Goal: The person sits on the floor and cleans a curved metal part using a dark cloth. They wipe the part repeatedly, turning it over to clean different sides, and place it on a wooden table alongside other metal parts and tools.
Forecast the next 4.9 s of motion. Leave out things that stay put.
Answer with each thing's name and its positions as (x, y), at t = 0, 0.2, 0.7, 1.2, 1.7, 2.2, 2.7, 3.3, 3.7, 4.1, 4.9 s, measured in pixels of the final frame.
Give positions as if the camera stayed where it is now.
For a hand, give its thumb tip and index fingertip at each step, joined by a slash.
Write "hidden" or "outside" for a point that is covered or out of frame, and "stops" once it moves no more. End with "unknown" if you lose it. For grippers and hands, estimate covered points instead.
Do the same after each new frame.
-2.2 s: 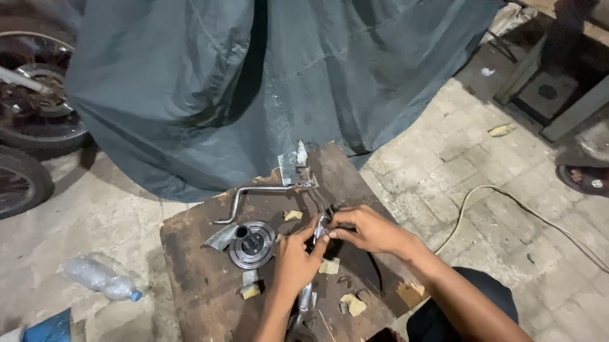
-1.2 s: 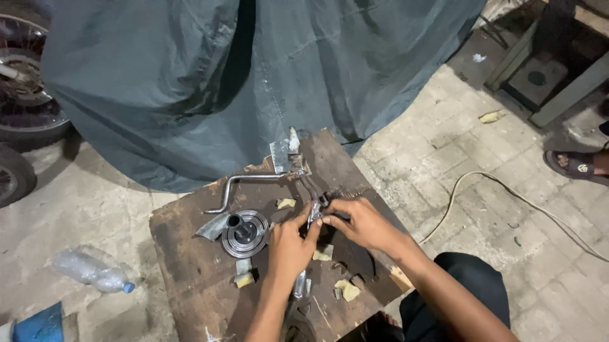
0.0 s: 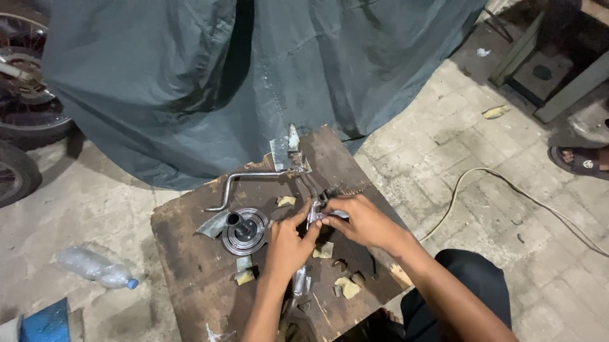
left hand: (317, 227)/(310, 204) (316, 225)/(309, 205) (318, 228)/(309, 205) (318, 241)/(310, 207) (321, 239)/(308, 206) (320, 239)/(309, 206) (320, 237)/(309, 206) (320, 238)/(309, 205) (320, 238)/(308, 207) (318, 236)/(307, 203) (311, 226)/(306, 208)
right hand: (329, 220)/(325, 219) (328, 218)/(329, 216) (326, 223)/(329, 220) (327, 221)/(330, 218) (325, 224)/(328, 223) (325, 218)/(328, 214) (326, 219)/(328, 213) (328, 215)/(330, 213) (327, 213)/(329, 212) (327, 218)/(330, 214) (322, 212)/(322, 207)

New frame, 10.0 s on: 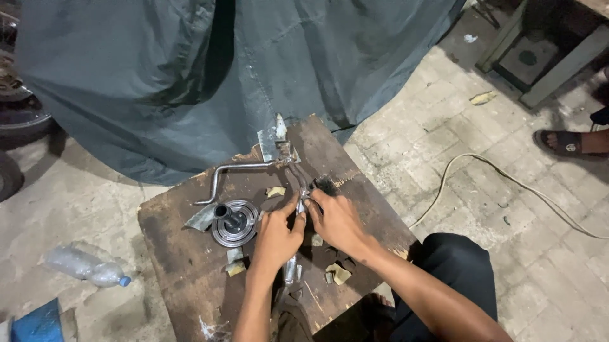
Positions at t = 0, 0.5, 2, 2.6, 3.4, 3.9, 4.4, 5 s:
small dark gray abrasive cloth: (311, 200) (308, 207) (304, 215) (319, 207) stops
left hand: (302, 217)/(297, 200) (303, 218)/(295, 204) (308, 233)/(296, 204) stops
right hand: (312, 204)/(309, 203) (312, 209)/(311, 209) (311, 220)/(315, 222) (312, 212)/(314, 215) (311, 209)/(311, 205) (311, 204)/(310, 203) (307, 208)/(309, 206) (308, 210)/(311, 206)

